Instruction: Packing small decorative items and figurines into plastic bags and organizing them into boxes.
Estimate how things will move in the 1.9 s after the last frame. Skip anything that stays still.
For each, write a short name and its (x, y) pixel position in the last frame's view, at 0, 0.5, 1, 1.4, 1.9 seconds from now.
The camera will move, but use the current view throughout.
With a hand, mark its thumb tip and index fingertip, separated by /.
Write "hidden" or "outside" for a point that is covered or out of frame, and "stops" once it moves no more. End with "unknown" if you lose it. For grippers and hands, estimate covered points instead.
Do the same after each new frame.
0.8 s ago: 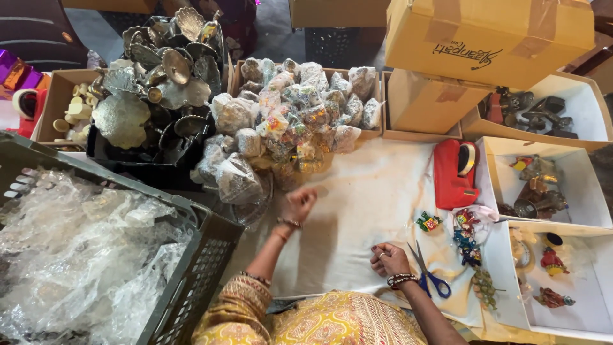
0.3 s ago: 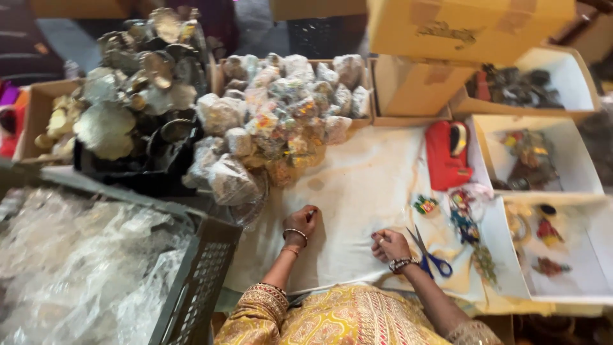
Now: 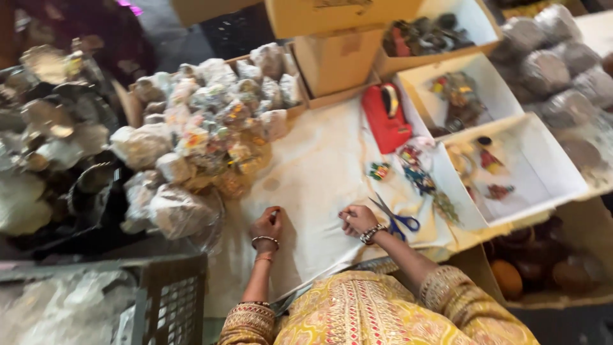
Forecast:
left hand: (280, 212)/(279, 209) (278, 211)/(275, 208) (274, 212)/(272, 209) (285, 219)/(276, 211) (295, 232)/(281, 216)
right hand: (341, 213)/(342, 218) (340, 212)/(340, 217) (351, 230)/(353, 230) (451, 183)/(452, 179) (462, 175)/(455, 169)

